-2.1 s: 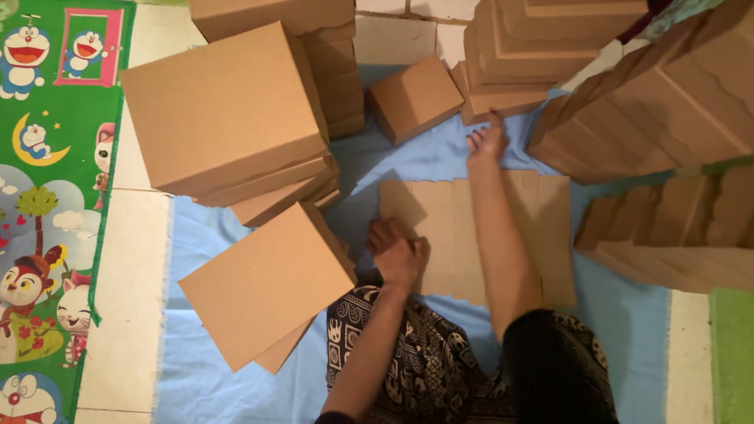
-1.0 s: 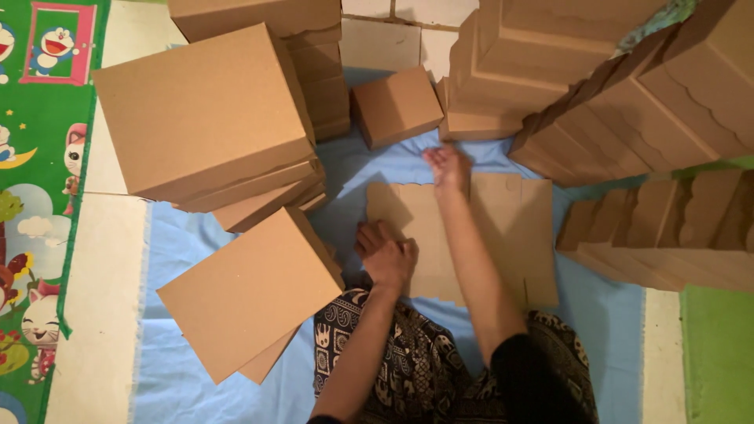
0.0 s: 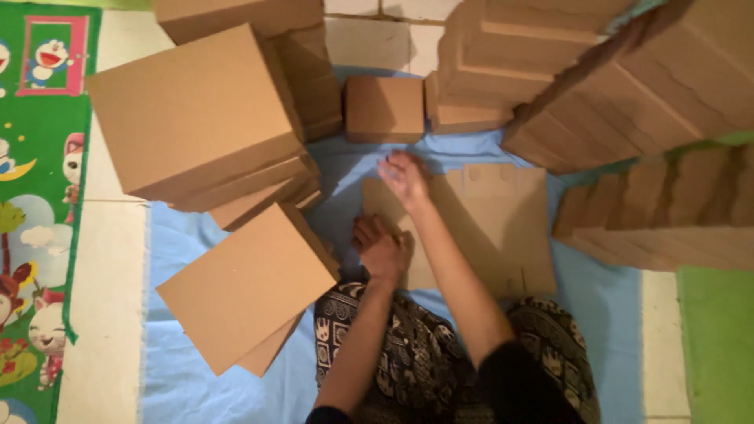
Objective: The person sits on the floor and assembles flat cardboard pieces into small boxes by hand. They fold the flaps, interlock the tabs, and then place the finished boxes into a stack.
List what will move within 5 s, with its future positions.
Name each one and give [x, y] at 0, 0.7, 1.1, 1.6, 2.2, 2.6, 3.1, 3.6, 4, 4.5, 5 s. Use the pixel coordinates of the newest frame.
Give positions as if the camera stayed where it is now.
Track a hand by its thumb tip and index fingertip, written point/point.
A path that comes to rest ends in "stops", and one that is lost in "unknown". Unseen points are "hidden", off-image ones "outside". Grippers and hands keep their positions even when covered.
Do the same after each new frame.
die-cut cardboard box blank: [462, 230] [448, 237] [449, 241] [458, 248] [459, 240] [471, 246] [473, 206] [486, 252] [454, 222] [454, 221] [464, 230]
left hand: [404, 236]/[376, 218] [381, 232]/[361, 231] [375, 241]/[359, 235] [387, 250]/[370, 239] [368, 228]/[367, 228] [346, 219]/[356, 222] [338, 206]/[344, 208] [452, 193]/[452, 178] [400, 257]/[377, 246] [400, 257]/[383, 244] [393, 256]/[385, 247]
right hand: [400, 154]/[397, 155] [501, 241]/[525, 238] [506, 240]/[529, 239] [501, 241]/[524, 241] [531, 239]/[529, 238] [543, 240]/[546, 230] [532, 255]/[540, 230] [445, 285]/[441, 285] [433, 286]/[427, 287] [448, 295]/[445, 281] [437, 288]/[441, 261]

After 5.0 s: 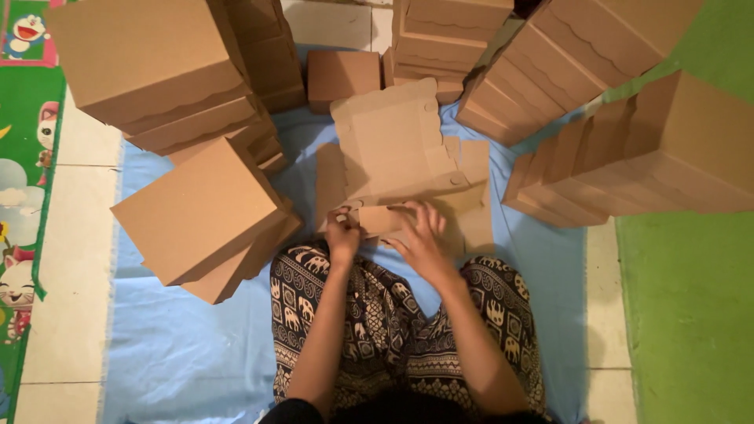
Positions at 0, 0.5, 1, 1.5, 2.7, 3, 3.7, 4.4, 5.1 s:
die-cut cardboard box blank: [398, 163] [399, 164] [410, 160] [414, 158] [414, 157] [417, 157] [415, 158] [408, 163] [403, 159]
left hand: [354, 218]/[348, 209] [362, 219]/[348, 209] [376, 231]/[363, 212] [379, 227]/[365, 206] [383, 226]/[369, 202] [383, 224]/[371, 199] [387, 223]/[376, 196] [362, 214]/[359, 206] [427, 240]/[421, 245]
right hand: [388, 237]/[390, 208] [401, 221]/[404, 220] [413, 228]/[403, 217] [404, 222]/[403, 212] [403, 218]/[405, 209] [405, 219]/[404, 208] [403, 219]/[402, 209] [450, 209]/[462, 205] [446, 229]/[451, 223]

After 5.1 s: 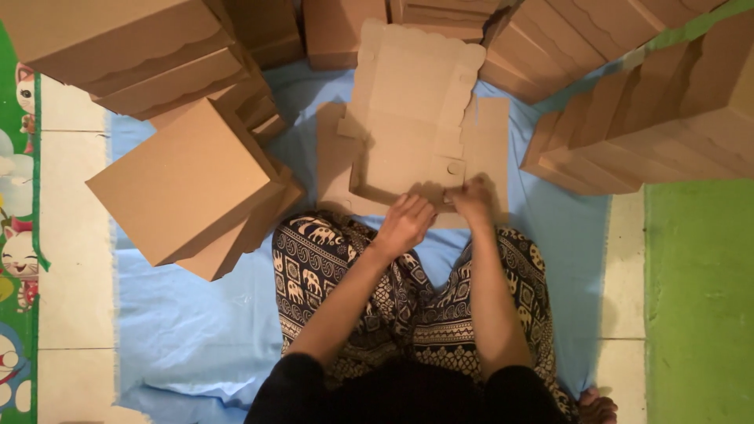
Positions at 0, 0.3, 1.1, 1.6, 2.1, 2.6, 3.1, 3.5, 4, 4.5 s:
die-cut cardboard box blank: [410, 120] [405, 122] [388, 116] [385, 117] [382, 117] [386, 121] [382, 130] [380, 124] [375, 130] [374, 128]
left hand: [435, 209]/[429, 214] [421, 199]/[415, 207] [423, 202]/[415, 196] [423, 203]/[414, 193] [422, 199]/[413, 188] [424, 198]/[416, 188] [431, 216]/[423, 210] [436, 148]/[413, 139] [442, 134]/[416, 113] [421, 128]/[419, 125]
right hand: [456, 197]/[461, 189] [452, 186]/[462, 186] [433, 192]/[441, 185] [431, 194]/[436, 186] [438, 194]/[440, 189] [427, 193]/[431, 184] [410, 177]/[426, 165] [417, 171]/[427, 160] [406, 171]/[422, 158] [420, 167]/[429, 166]

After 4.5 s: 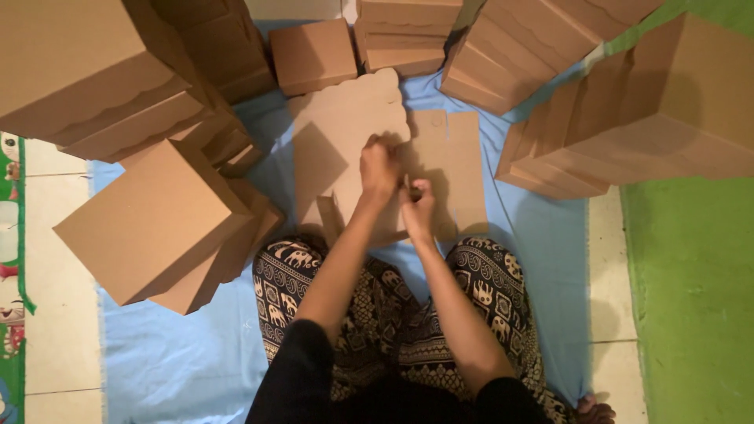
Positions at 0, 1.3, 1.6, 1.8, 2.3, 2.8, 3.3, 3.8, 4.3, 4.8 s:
die-cut cardboard box blank: [351, 153] [372, 167] [370, 166] [372, 167] [372, 164] [374, 165] [374, 174] [393, 166] [424, 178] [423, 179]
left hand: [395, 150]/[393, 148] [403, 201]/[404, 189] [402, 202]/[402, 189] [403, 203]/[404, 190] [400, 202]/[403, 189] [398, 203]/[407, 189] [342, 198]/[307, 191] [357, 197]/[328, 180] [387, 218]/[369, 181] [394, 223]/[387, 191]
right hand: [400, 187]/[409, 185] [413, 194]/[419, 188] [421, 195]/[420, 189] [421, 195]/[425, 191] [415, 193]/[421, 186] [410, 190]/[419, 186] [419, 190]/[421, 181] [399, 190]/[403, 176] [379, 190]/[378, 180] [421, 177]/[417, 178]

